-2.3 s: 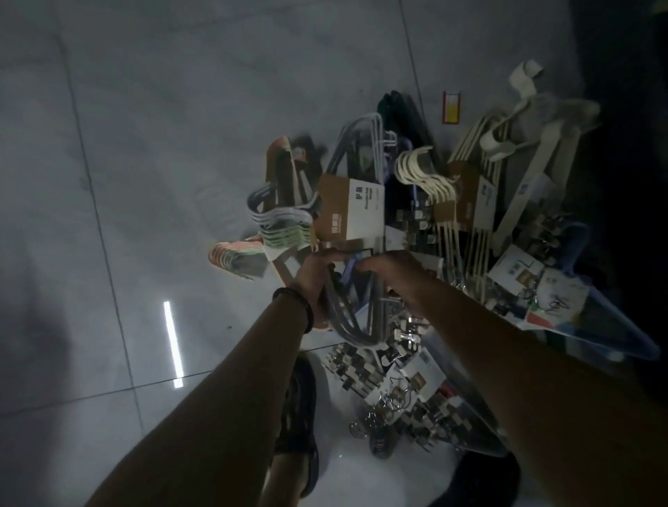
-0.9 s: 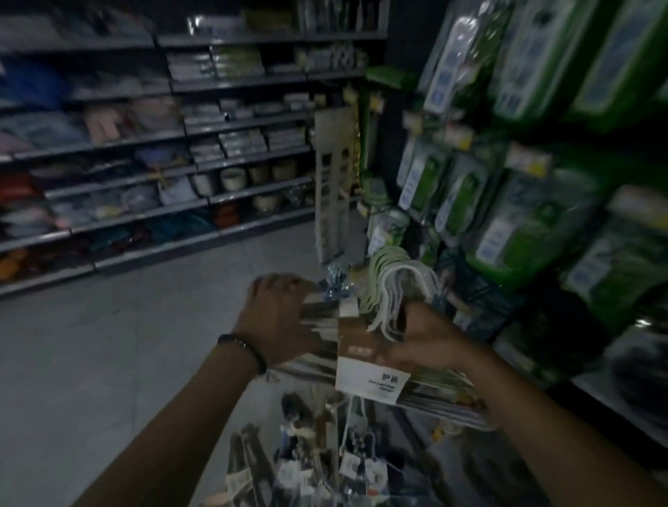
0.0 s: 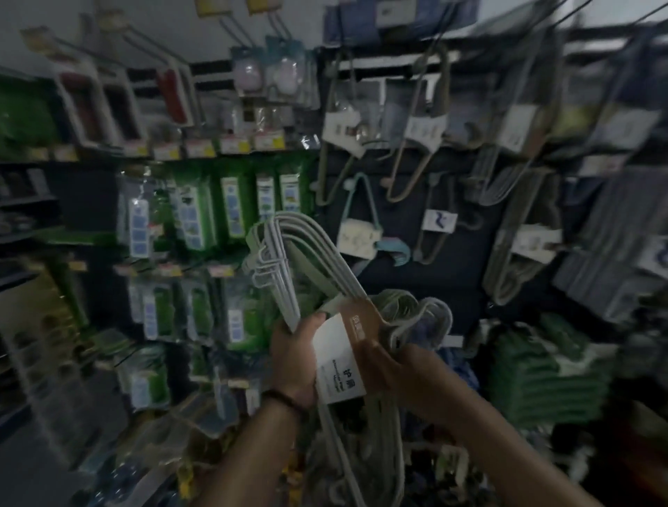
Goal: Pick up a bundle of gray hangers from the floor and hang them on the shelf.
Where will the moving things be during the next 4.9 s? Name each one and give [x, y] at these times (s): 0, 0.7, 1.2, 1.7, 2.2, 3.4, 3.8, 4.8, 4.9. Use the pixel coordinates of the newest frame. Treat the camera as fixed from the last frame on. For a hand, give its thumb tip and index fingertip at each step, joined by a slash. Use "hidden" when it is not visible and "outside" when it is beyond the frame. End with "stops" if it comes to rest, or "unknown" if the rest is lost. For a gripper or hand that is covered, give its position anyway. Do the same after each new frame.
gray hanger bundle with brown and white label: [347, 350] [545, 299] [633, 251] [590, 164] [549, 119] [532, 129] [533, 123] stops
pale green hanger bundle: [388, 314] [569, 198] [551, 240] [524, 177] [528, 142] [517, 146] [524, 156] [396, 165] [380, 160]
left hand: [326, 316]/[320, 322] [622, 189]/[593, 210] [564, 158]/[556, 175] [572, 103]/[560, 125] [572, 50]/[549, 88] [527, 55]/[528, 78] [552, 75]/[529, 101] [376, 96]/[378, 112] [361, 93]/[359, 110]
right hand: [359, 344]/[374, 374] [615, 176]/[627, 190] outside [631, 48]/[648, 52] [620, 4]/[619, 10] outside/[551, 20] [562, 66]/[556, 88] [392, 108]/[399, 107] [375, 105]/[379, 106]

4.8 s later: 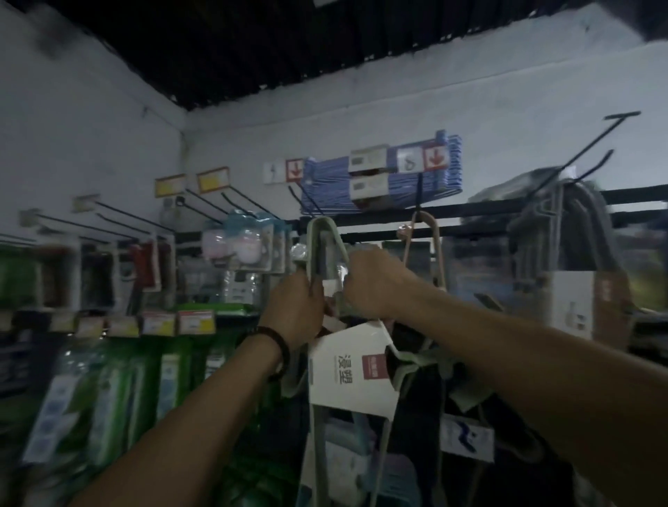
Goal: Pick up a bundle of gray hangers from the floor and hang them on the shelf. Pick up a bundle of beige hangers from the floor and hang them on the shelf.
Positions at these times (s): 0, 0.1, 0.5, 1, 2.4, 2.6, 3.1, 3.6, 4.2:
pale green hanger bundle: [353, 371] [328, 362] [279, 305] [293, 302] [312, 299] [312, 299] hidden hidden hidden
left hand: [321, 274]/[328, 293] [299, 271]/[301, 290] [279, 300]/[261, 254] [296, 304]/[279, 257] [221, 387]/[200, 404] outside unknown
right hand: [345, 288]/[358, 286] [324, 283]/[332, 283] [293, 247]/[297, 244] [308, 241]/[317, 239] [235, 321]/[256, 322] outside unknown

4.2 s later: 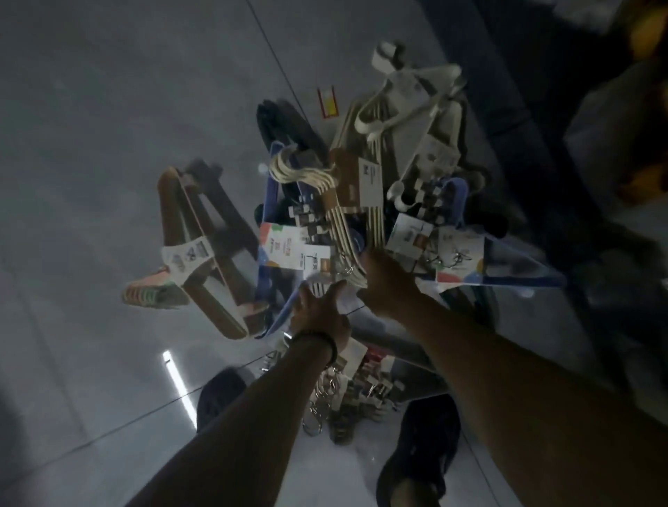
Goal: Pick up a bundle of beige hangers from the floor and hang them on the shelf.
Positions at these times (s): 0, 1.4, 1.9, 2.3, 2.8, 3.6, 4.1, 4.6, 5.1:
beige hanger bundle with brown and white label: [355, 183] [286, 219] [178, 261] [173, 260] [167, 256] hidden hidden hidden hidden
pink and mint hanger bundle: [190, 259] [190, 259] [190, 259] [190, 259] [176, 293] hidden hidden hidden hidden
left hand: [339, 315]/[346, 279] [314, 285]/[307, 266] [194, 343]/[215, 319] [192, 315]/[179, 308] [179, 293]/[193, 289] unknown
right hand: [358, 293]/[362, 262] [316, 374]/[307, 342] [191, 305]/[207, 290] [206, 284]/[213, 266] [205, 297]/[209, 301] unknown

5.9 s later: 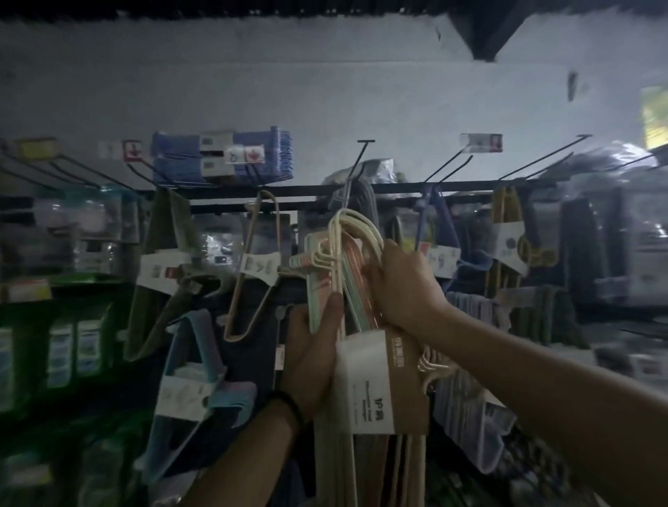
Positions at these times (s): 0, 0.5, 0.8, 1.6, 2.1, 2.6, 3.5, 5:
beige hanger bundle with brown and white label: [381, 382] [421, 320] [406, 296] [377, 255] [375, 262] [362, 257] [313, 256] [313, 256]
pink and mint hanger bundle: [350, 308] [307, 337] [292, 322] [311, 295] [319, 299] [298, 282] [245, 255] [255, 269]
left hand: [338, 299]/[338, 302] [326, 276]/[317, 276] [296, 255]/[298, 264] [339, 226]/[338, 247] [340, 237]/[339, 252] [302, 211]/[301, 228] [222, 233]/[206, 203] [244, 270]/[248, 254]
right hand: [369, 261]/[379, 262] [382, 218]/[393, 229] [389, 210]/[393, 218] [380, 180]/[380, 181] [382, 198]/[382, 199] [353, 189]/[367, 196] [248, 191]/[251, 198] [270, 229]/[275, 237]

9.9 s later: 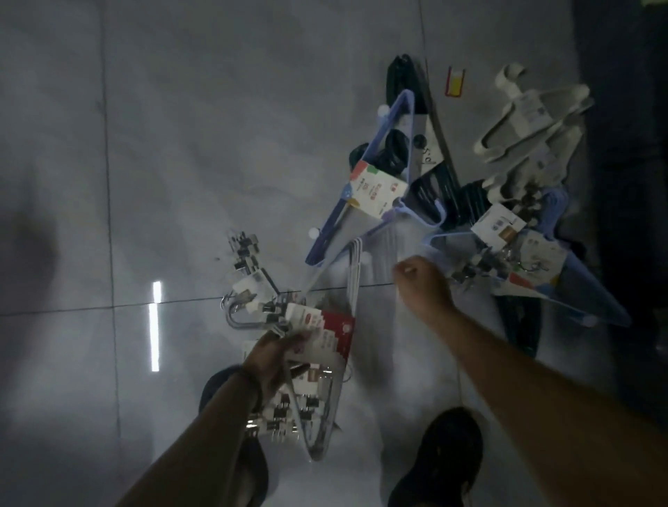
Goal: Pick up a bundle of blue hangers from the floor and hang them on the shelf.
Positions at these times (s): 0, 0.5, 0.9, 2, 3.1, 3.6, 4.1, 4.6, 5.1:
blue hanger bundle with colorful label: [376, 190] [375, 184] [385, 145] [297, 344] [300, 309] [288, 332] [296, 322] [353, 327] hidden
silver hanger bundle with red and white label: [318, 335] [291, 350] [302, 335] [293, 375] [266, 388] [289, 292] [298, 282] hidden hidden
left hand: [310, 338]/[310, 335] [280, 352]/[282, 346] [290, 325]/[264, 337] [282, 331]/[268, 344] [258, 340]/[249, 299] [274, 331]/[276, 331] [284, 339]/[277, 335] [336, 344]/[309, 342] unknown
right hand: [395, 268]/[398, 275] [361, 221]/[363, 218] [402, 193]/[404, 186] [318, 351]/[337, 341] [349, 290]/[327, 307] [301, 361]/[306, 341] [310, 339]/[308, 341] [336, 399]/[340, 380] unknown

